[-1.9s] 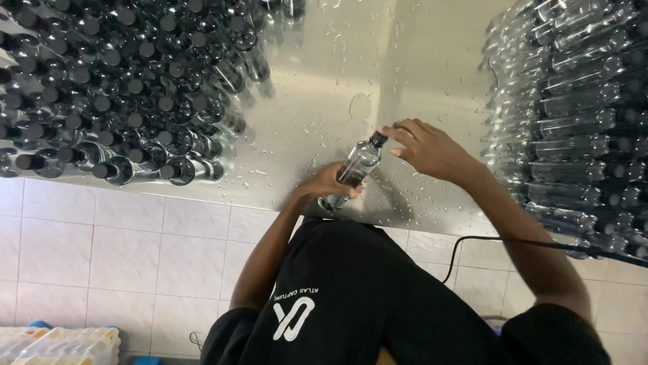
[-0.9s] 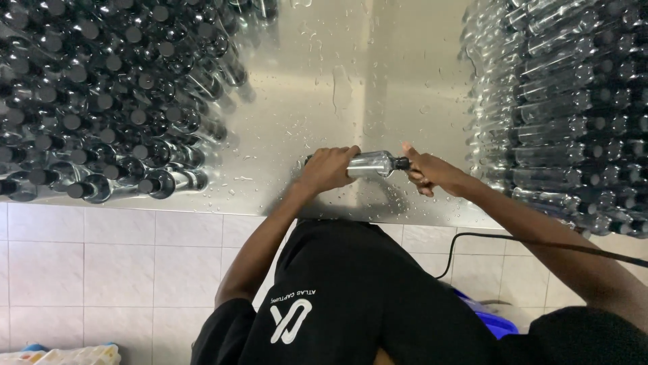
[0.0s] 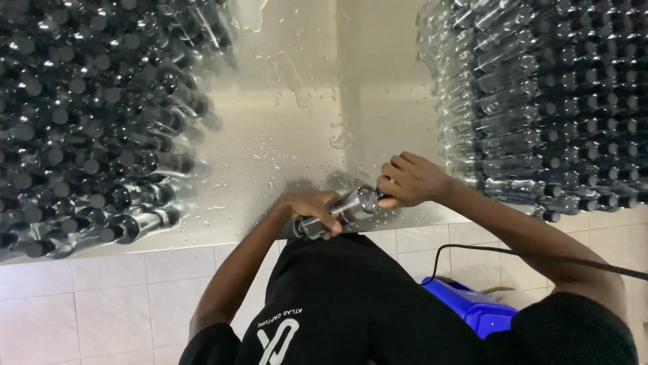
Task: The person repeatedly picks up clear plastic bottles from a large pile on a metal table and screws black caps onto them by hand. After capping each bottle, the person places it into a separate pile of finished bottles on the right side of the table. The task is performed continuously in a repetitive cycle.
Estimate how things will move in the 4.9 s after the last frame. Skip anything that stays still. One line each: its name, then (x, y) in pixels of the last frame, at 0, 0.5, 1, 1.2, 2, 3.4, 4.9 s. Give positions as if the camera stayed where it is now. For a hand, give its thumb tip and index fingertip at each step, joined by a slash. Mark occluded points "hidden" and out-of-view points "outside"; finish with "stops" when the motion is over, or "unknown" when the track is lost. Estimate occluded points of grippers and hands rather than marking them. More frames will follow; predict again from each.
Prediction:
clear plastic bottle with black cap: (341, 212) (372, 172) (432, 96) (457, 53) hidden hidden hidden
clear plastic bottle with black cap: hidden hidden hidden hidden hidden (283, 150) (287, 175)
left hand: (340, 232)/(337, 230) (365, 175)/(373, 167) (413, 132)/(408, 86) (392, 135)/(378, 100) (334, 180)/(317, 161) (297, 152)/(296, 147) (295, 176)/(294, 172)
right hand: (379, 207)/(384, 180) (403, 174)/(415, 183) (454, 76)/(453, 76) (474, 34)/(479, 36) (484, 3)/outside (273, 113)/(284, 78) (332, 159)/(331, 146)

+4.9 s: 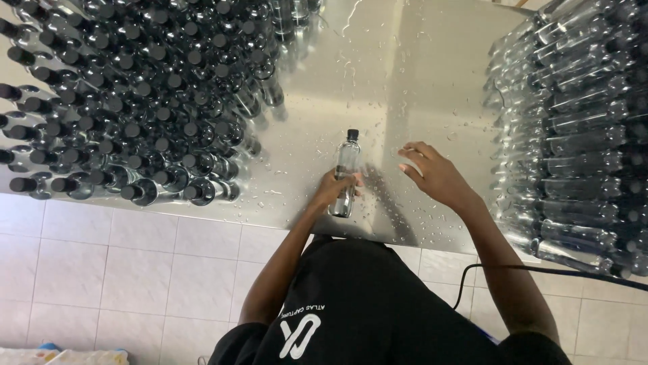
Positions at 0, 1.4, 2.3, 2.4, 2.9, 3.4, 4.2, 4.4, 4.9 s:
clear plastic bottle with black cap: (346, 174) (391, 209) (424, 201) (429, 198) (471, 151) (545, 96) hidden hidden hidden
left hand: (356, 177)/(352, 173) (398, 231)/(398, 211) (444, 217)/(437, 203) (437, 213)/(438, 193) (456, 163)/(473, 143) (446, 173)/(439, 135) (369, 199)/(356, 175) (349, 195)/(335, 173) (313, 175)/(282, 154)
right hand: (401, 166)/(401, 153) (434, 207)/(434, 187) (467, 201)/(469, 200) (463, 206)/(469, 206) (520, 145)/(510, 153) (561, 86)/(568, 83) (556, 65)/(577, 51) (415, 69)/(415, 46) (254, 92)/(271, 55)

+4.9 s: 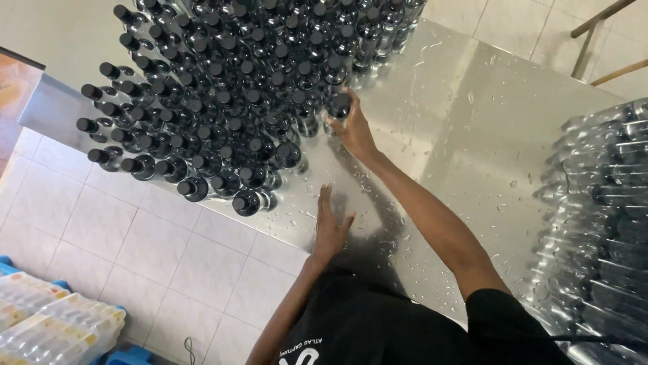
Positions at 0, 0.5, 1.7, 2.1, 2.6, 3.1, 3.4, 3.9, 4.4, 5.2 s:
clear plastic bottle with black cap: (336, 116) (391, 201) (405, 255) (414, 257) (420, 278) (453, 291) (457, 261) (564, 244) (643, 218) hidden
left hand: (354, 214)/(329, 184) (413, 210)/(408, 195) (402, 274)/(411, 255) (418, 285)/(424, 250) (424, 299)/(431, 293) (464, 314)/(458, 314) (460, 263)/(467, 261) (527, 262)/(546, 222) (443, 258)/(443, 225) (391, 250)/(386, 221)
right hand: (321, 122)/(346, 90) (397, 184)/(414, 156) (450, 248)/(456, 236) (462, 255)/(463, 240) (477, 274)/(473, 282) (510, 286)/(504, 297) (493, 275)/(492, 291) (592, 252)/(591, 243) outside (567, 157)/(587, 146)

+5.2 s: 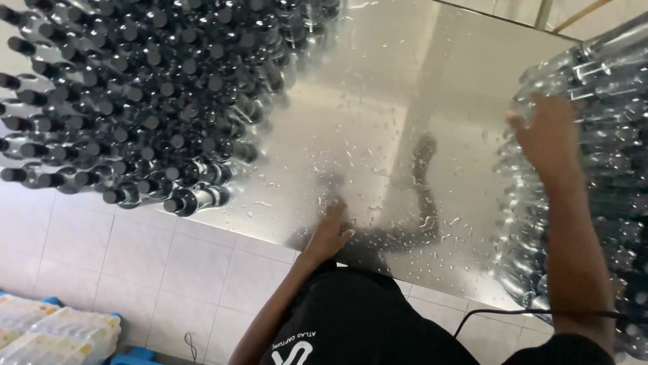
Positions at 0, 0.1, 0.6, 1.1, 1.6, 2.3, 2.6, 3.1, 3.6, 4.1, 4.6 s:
clear plastic bottle with black cap: hidden hidden (261, 89) (342, 193) (353, 204) (361, 210) (368, 229) (377, 238) (380, 256) (400, 265) (433, 232)
left hand: (354, 231)/(346, 203) (345, 230)/(337, 202) (312, 219)/(301, 194) (360, 220)/(353, 168) (367, 205)/(368, 199) (375, 220)/(376, 211) (374, 250)/(381, 235) (379, 266)/(387, 234) (385, 277)/(393, 266) (402, 290)/(402, 287) (434, 229)/(450, 230)
right hand: (511, 116)/(530, 102) (415, 106)/(422, 83) (249, 67)/(259, 54) (335, 166)/(335, 153) (422, 207)/(422, 199) (405, 202)/(401, 190) (405, 209)/(401, 189) (423, 222)/(436, 245) (434, 237)/(435, 248) (459, 253)/(454, 267) (458, 249)/(462, 265)

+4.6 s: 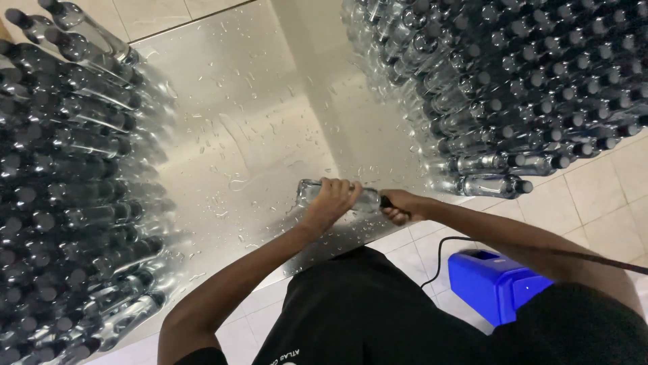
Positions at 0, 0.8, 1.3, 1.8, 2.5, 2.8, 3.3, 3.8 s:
clear plastic bottle with black cap: (343, 197) (416, 86) hidden hidden hidden hidden hidden hidden
clear plastic bottle with black cap: hidden hidden hidden (92, 109) (145, 163) (222, 218) (259, 220) (267, 220)
left hand: (340, 194)/(351, 186) (326, 209)/(307, 178) (303, 230)/(276, 208) (252, 261)/(222, 248) (214, 235)/(179, 223) (249, 226)/(233, 201) (266, 219)/(268, 211) (277, 219)/(274, 207)
right hand: (374, 194)/(386, 204) (424, 78)/(433, 68) (416, 70)/(429, 54) (92, 104)/(71, 83) (134, 150)/(133, 138) (180, 192)/(186, 180) (304, 187)/(314, 187) (293, 198)/(296, 195)

